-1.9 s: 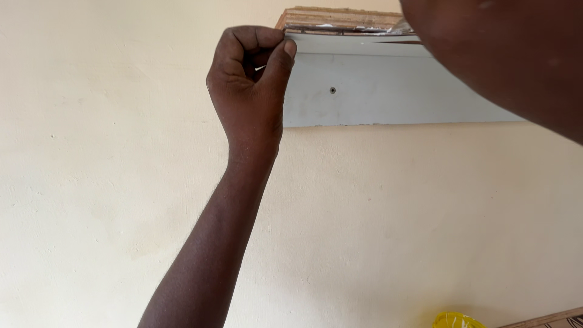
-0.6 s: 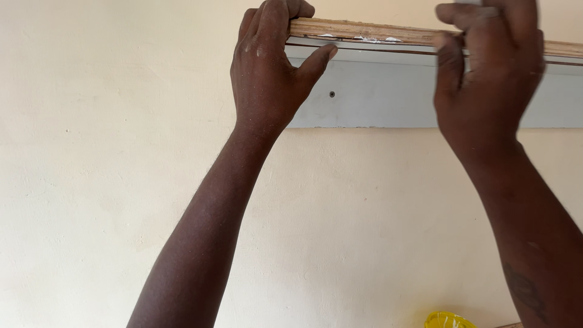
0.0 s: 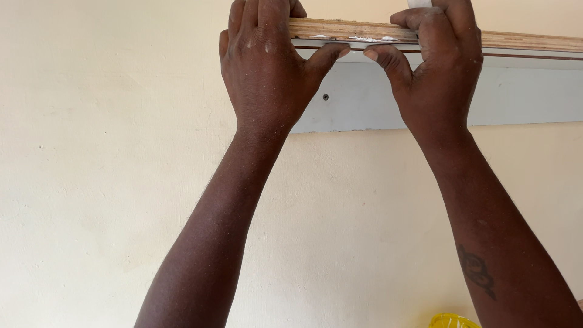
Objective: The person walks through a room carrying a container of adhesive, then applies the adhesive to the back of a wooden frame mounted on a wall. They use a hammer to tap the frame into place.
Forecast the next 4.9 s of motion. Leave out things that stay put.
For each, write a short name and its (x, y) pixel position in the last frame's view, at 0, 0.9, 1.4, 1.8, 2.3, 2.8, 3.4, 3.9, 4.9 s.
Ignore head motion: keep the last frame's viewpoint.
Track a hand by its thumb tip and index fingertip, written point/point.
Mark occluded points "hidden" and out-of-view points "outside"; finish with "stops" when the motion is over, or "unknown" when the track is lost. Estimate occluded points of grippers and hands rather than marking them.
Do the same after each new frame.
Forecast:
flat glue spreader strip: (419, 4) (423, 8) (426, 9) (431, 4) outside outside outside outside outside
left hand: (341, 45)/(298, 18) (341, 48)/outside (341, 59)/outside (367, 45)/outside (344, 41)/outside (340, 41)/outside (334, 51)/outside (322, 46)/(312, 2) (332, 55)/(323, 12)
right hand: (369, 66)/(401, 31) (370, 64)/(402, 33) (391, 59)/(408, 32) (379, 50)/(408, 30) (371, 50)/(406, 18) (354, 46)/(392, 23) (350, 51)/(384, 22) (333, 47)/(375, 23) (345, 51)/(376, 16)

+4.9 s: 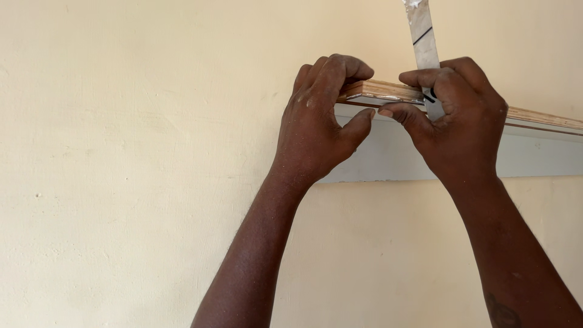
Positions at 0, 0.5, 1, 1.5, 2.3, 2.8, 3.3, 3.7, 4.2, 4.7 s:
flat glue spreader strip: (424, 40) (433, 37) (507, 114) (483, 168) (449, 144) (431, 122) (444, 121) (420, 120) (379, 114) (432, 125)
left hand: (365, 114)/(363, 76) (387, 102)/(364, 81) (368, 108)/(345, 85) (370, 112)/(326, 82) (371, 109)/(335, 85) (368, 109)/(334, 80) (380, 105)/(349, 75) (380, 108)/(351, 80) (368, 103)/(340, 61) (378, 111)/(345, 74)
right hand: (378, 111)/(410, 83) (384, 100)/(415, 80) (500, 147)/(507, 141) (482, 186)/(473, 179) (455, 160)/(441, 160) (432, 133)/(430, 138) (447, 126)/(440, 134) (422, 127)/(415, 135) (381, 121)/(375, 128) (436, 132)/(433, 140)

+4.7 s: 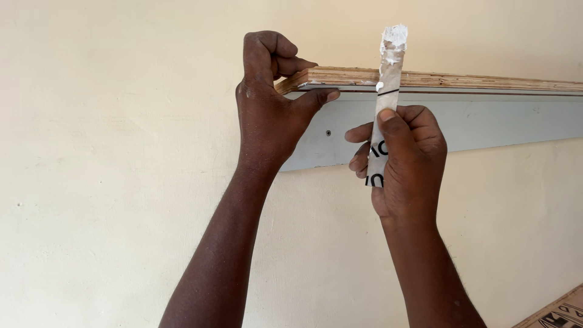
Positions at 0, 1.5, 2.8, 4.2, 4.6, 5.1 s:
flat glue spreader strip: (387, 102) (401, 102) (428, 88) (378, 103) (362, 90) (350, 80)
left hand: (335, 90)/(291, 53) (348, 92)/(296, 64) (349, 86)/(294, 58) (340, 83)/(302, 51) (336, 85)/(305, 50) (337, 81)/(307, 51)
right hand: (390, 110)/(390, 118) (397, 120)/(407, 127) (422, 102)/(427, 107) (372, 124)/(384, 133) (358, 111)/(370, 124) (352, 102)/(363, 122)

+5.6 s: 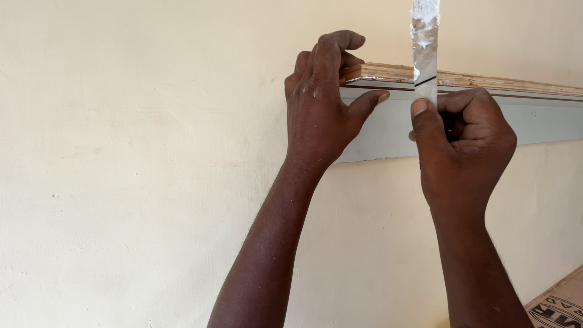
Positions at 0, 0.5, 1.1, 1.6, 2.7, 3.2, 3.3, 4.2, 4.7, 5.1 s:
flat glue spreader strip: (425, 82) (444, 99) (495, 131) (535, 259) hidden hidden hidden hidden hidden hidden
left hand: (383, 97)/(357, 44) (373, 93)/(334, 55) (370, 84)/(317, 61) (382, 196)/(365, 170) outside (364, 327)/(375, 289) (363, 325)/(364, 274) (342, 84)/(271, 33) (338, 82)/(279, 42) (328, 81)/(278, 46)
right hand: (419, 102)/(430, 122) (439, 116)/(446, 134) (489, 148)/(493, 156) (544, 277)/(542, 272) outside/(495, 323) outside (380, 315)/(388, 325) (367, 83)/(389, 60) (345, 87)/(389, 58) (395, 84)/(412, 59)

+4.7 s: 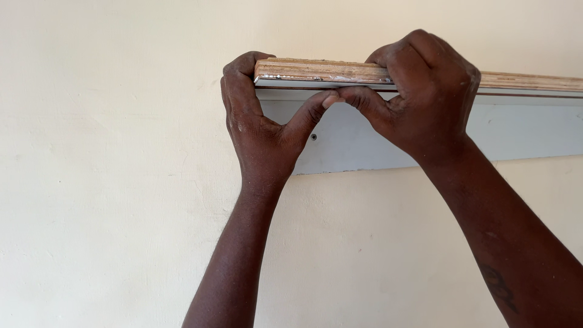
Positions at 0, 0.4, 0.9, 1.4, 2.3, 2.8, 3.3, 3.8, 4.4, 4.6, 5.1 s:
left hand: (329, 94)/(270, 63) (321, 93)/(271, 66) (298, 96)/(274, 59) (293, 83)/(282, 66) (322, 133)/(283, 92) (320, 134)/(291, 89) (326, 146)/(301, 92) (297, 118)/(305, 62) (273, 125)/(292, 70) (277, 130)/(301, 78) (310, 121)/(329, 91)
right hand: (337, 99)/(379, 69) (388, 94)/(404, 69) (331, 92)/(376, 67) (325, 88)/(359, 64) (328, 101)/(375, 82) (328, 100)/(374, 83) (327, 104)/(372, 85) (330, 101)/(377, 77) (329, 104)/(376, 79) (331, 106)/(372, 79) (337, 104)/(373, 63)

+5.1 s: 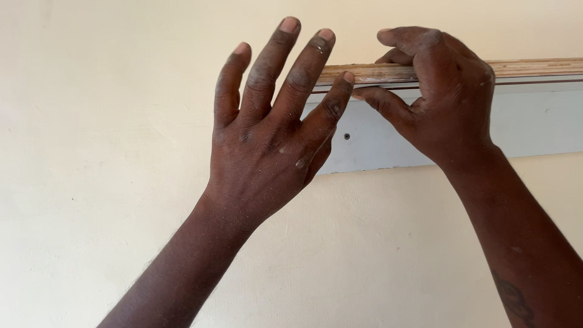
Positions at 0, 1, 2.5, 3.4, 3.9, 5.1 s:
left hand: (327, 114)/(345, 83) (293, 96)/(273, 51) (336, 93)/(294, 61) (342, 85)/(299, 46) (385, 94)/(278, 80) (480, 74)/(447, 36)
right hand: (356, 96)/(394, 51) (371, 98)/(423, 42) (451, 97)/(468, 70) (411, 87)/(470, 29) (433, 82)/(491, 43) (468, 99)/(546, 14)

